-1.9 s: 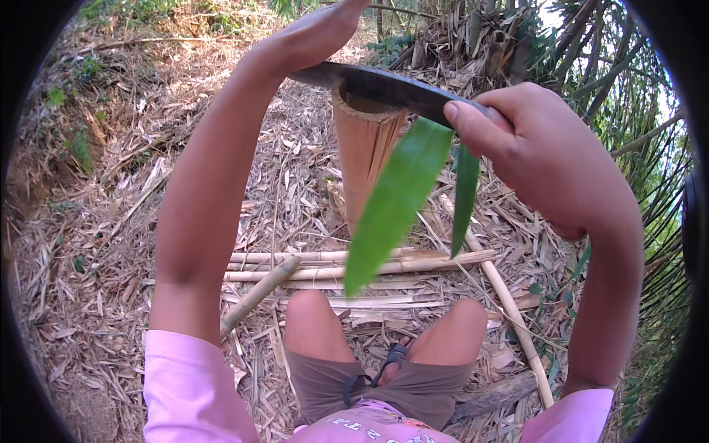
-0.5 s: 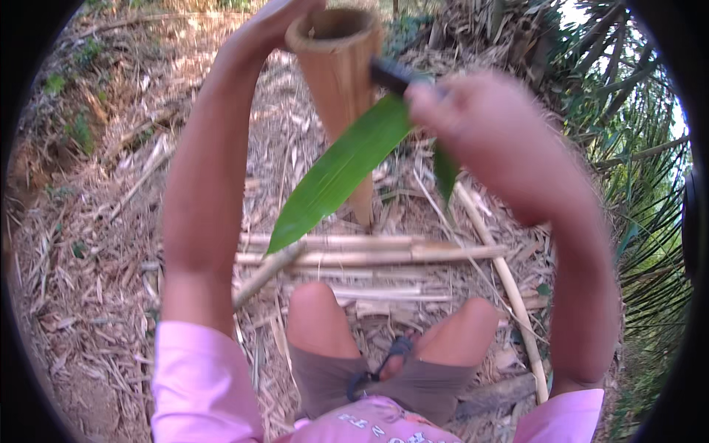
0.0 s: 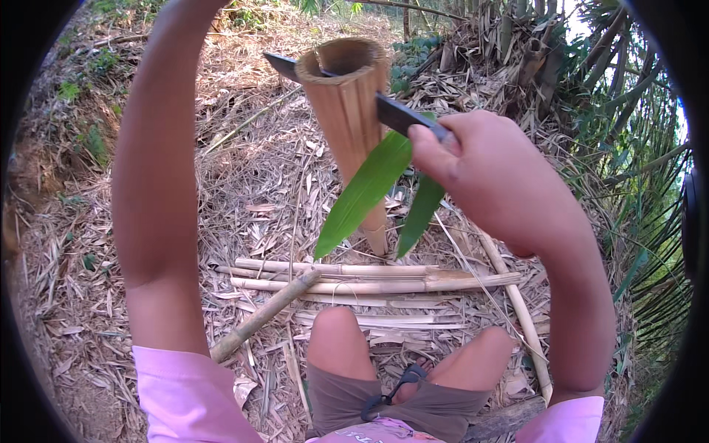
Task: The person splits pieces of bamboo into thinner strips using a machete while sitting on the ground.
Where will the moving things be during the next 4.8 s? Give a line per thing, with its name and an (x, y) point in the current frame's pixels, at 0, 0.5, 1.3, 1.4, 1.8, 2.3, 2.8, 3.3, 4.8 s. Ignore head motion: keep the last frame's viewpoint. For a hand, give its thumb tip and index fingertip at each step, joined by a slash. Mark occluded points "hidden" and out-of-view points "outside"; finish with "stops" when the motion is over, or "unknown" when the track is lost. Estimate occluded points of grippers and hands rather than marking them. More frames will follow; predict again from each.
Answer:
machete with red handle: (390, 112) (414, 122) (402, 144) (399, 133) (358, 148) (366, 148) (410, 151) hidden (398, 112)
wide hollow tan bamboo tube: (354, 146) (375, 144) (369, 155) (367, 162) (335, 155) (339, 156) (358, 165) (391, 184) (367, 132)
thick grey-green bamboo club: (260, 317) (260, 317) (260, 317) (260, 317) (260, 317) (260, 317) (260, 317) (252, 339) (67, 113)
right hand: (417, 143)/(448, 175) (435, 141)/(461, 180) (432, 162)/(462, 186) (424, 157)/(451, 173) (384, 167)/(411, 195) (383, 175)/(413, 197) (428, 168)/(446, 187) (496, 133)/(513, 162) (422, 128)/(437, 137)

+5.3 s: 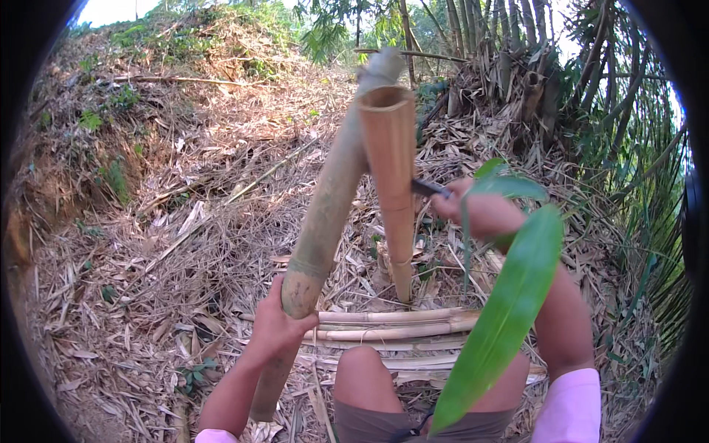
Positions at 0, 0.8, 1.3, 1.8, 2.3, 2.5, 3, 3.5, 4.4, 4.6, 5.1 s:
machete with red handle: (421, 187) (422, 201) (408, 205) (408, 220) (408, 234) (399, 223) (408, 220) (417, 232) (417, 220) (414, 224) (424, 229)
wide hollow tan bamboo tube: (395, 194) (397, 194) (384, 194) (402, 191) (381, 211) (373, 203) (381, 192) (393, 203) (396, 188) (394, 194) (404, 195)
thick grey-green bamboo club: (318, 244) (327, 244) (236, 185) (324, 266) (154, 135) (175, 116) (298, 250) (273, 227) (239, 195) (257, 197) (322, 259)
left hand: (314, 316)/(291, 279) (323, 310)/(299, 272) (244, 232)/(217, 198) (325, 339)/(296, 302) (229, 227)/(193, 191) (221, 226)/(179, 187) (288, 307)/(269, 277) (281, 267)/(254, 236) (242, 211)/(211, 187) (214, 199)/(183, 167) (324, 300)/(303, 270)
right hand: (436, 202)/(455, 211) (437, 215)/(452, 223) (425, 217)/(436, 226) (444, 220)/(457, 230) (427, 247)/(437, 254) (416, 238)/(424, 240) (424, 236)/(439, 244) (432, 244)/(448, 245) (429, 234)/(440, 243) (428, 237)/(439, 245) (435, 239)/(448, 243)

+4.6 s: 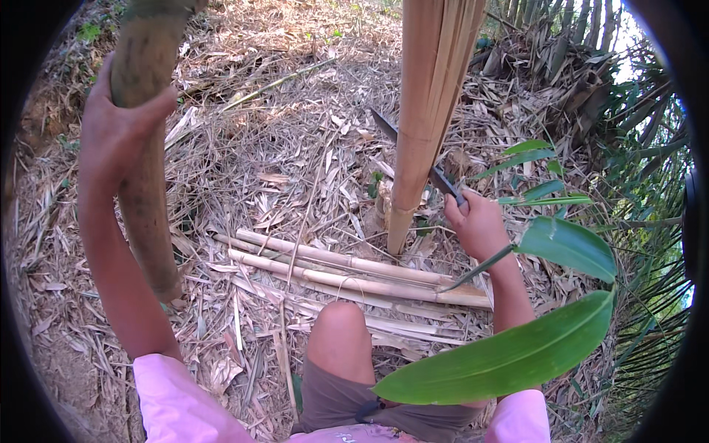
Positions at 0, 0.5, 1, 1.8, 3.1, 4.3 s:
machete with red handle: (435, 176) (445, 186) (449, 186) (446, 216) (428, 187) (437, 199)
wide hollow tan bamboo tube: (420, 133) (432, 139) (434, 151) (443, 158) (419, 135) (433, 145)
thick grey-green bamboo club: (146, 55) (315, 194) (105, 145) (266, 197) (257, 106) (327, 164)
left hand: (174, 100)/(146, 59) (305, 248)/(285, 205) (129, 85)/(105, 60) (275, 244)/(257, 220) (263, 153)/(238, 117) (323, 207)/(305, 172)
right hand: (449, 198)/(457, 211) (456, 202)/(467, 211) (464, 205)/(475, 218) (455, 236)/(467, 247) (435, 203)/(443, 214) (446, 227)/(457, 231)

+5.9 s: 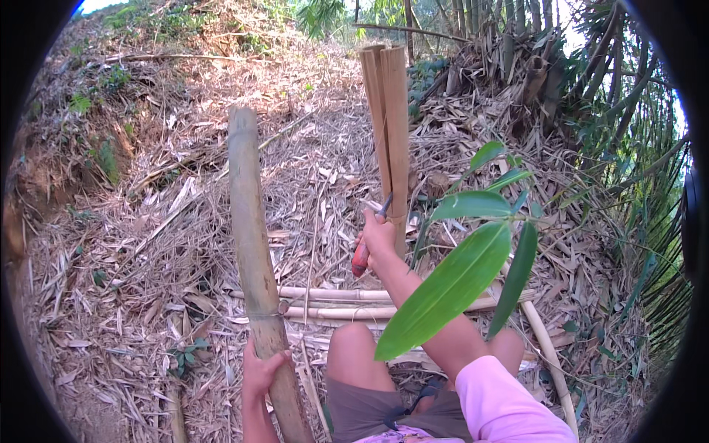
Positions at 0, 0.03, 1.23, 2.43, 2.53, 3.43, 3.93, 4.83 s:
machete with red handle: (384, 209) (386, 206) hidden (344, 200) (347, 201) (380, 216) (403, 225) (430, 223)
wide hollow tan bamboo tube: (392, 161) (393, 157) (350, 162) (351, 169) (360, 164) (435, 163) (481, 161) (500, 176)
thick grey-green bamboo club: (258, 282) (260, 279) (401, 216) (433, 225) (428, 225) (498, 227) (511, 239) (584, 222)
left hand: (288, 353)/(273, 334) (291, 352)/(274, 331) (405, 256)/(388, 228) (330, 228)/(330, 216) (329, 222)/(329, 211) (359, 230)/(346, 229) (383, 233)/(371, 231) (413, 229)/(402, 228)
right hand: (366, 209)/(368, 222) (366, 208)/(367, 221) (414, 223)/(386, 223) (427, 266)/(448, 245) (428, 274)/(448, 252) (468, 292)/(510, 267) (483, 308)/(516, 287) (537, 252)/(568, 238)

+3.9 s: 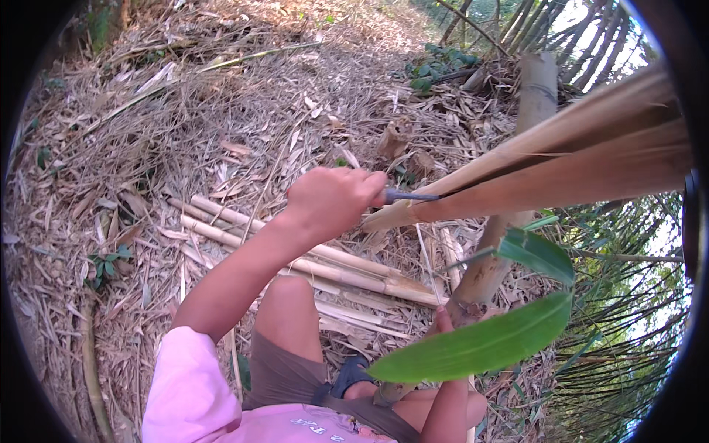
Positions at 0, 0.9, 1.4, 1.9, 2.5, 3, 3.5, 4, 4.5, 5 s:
machete with red handle: (408, 196) (425, 203) (418, 184) (415, 192) (414, 186) (399, 183) (378, 176) (374, 172) (387, 176) (376, 170)
wide hollow tan bamboo tube: (521, 175) (516, 194) (483, 165) (480, 169) (474, 164) (458, 155) (443, 143) (428, 144) (444, 151) (429, 143)
thick grey-green bamboo club: (493, 255) (568, 276) (567, 224) (501, 236) (483, 232) (466, 230) (484, 235) (444, 221) (460, 221) (565, 206)
left hand: (381, 196)/(369, 187) (406, 202)/(394, 196) (398, 188)/(392, 186) (397, 191)/(388, 188) (389, 192)/(386, 193) (382, 195)/(379, 197) (359, 177)/(348, 181) (348, 175)/(340, 178) (355, 173)/(350, 175) (349, 170)/(347, 172)
right hand: (441, 310)/(478, 301) (518, 281)/(545, 281) (519, 270)/(539, 257) (482, 260)/(500, 250) (468, 257)/(481, 244) (448, 252)/(476, 238) (472, 261)/(484, 249) (431, 248)/(449, 230) (451, 235)/(473, 222) (539, 202)/(554, 203)

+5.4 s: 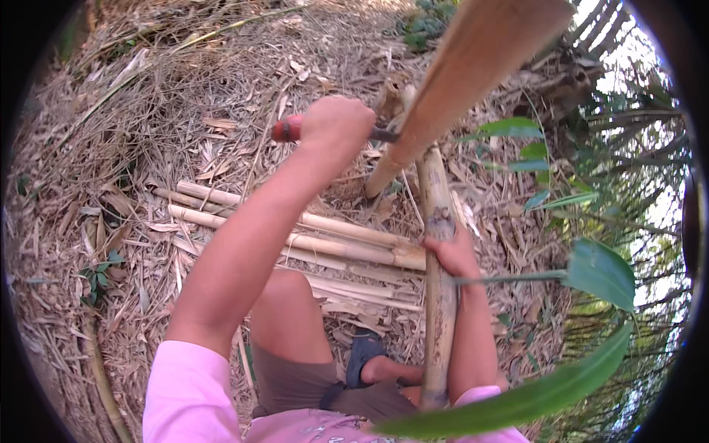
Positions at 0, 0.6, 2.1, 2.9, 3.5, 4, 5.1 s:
machete with red handle: (383, 135) (388, 134) (341, 134) (339, 144) hidden hidden hidden
wide hollow tan bamboo tube: (438, 100) (439, 112) (362, 82) (343, 92) (356, 72) (375, 44) (385, 87)
thick grey-green bamboo club: (439, 216) (456, 199) (444, 210) (405, 249) (430, 250) stops
left hand: (349, 131)/(346, 132) (334, 131)/(334, 133) (308, 124)/(311, 122) (314, 158)/(282, 144) (334, 147)/(323, 116) (336, 173)/(322, 147) (319, 167)/(318, 144)
right hand: (429, 237)/(444, 221) (462, 209)/(493, 190) (420, 226)/(440, 216) (375, 259)/(405, 261) outside (395, 11)/outside (428, 163)/(485, 123)

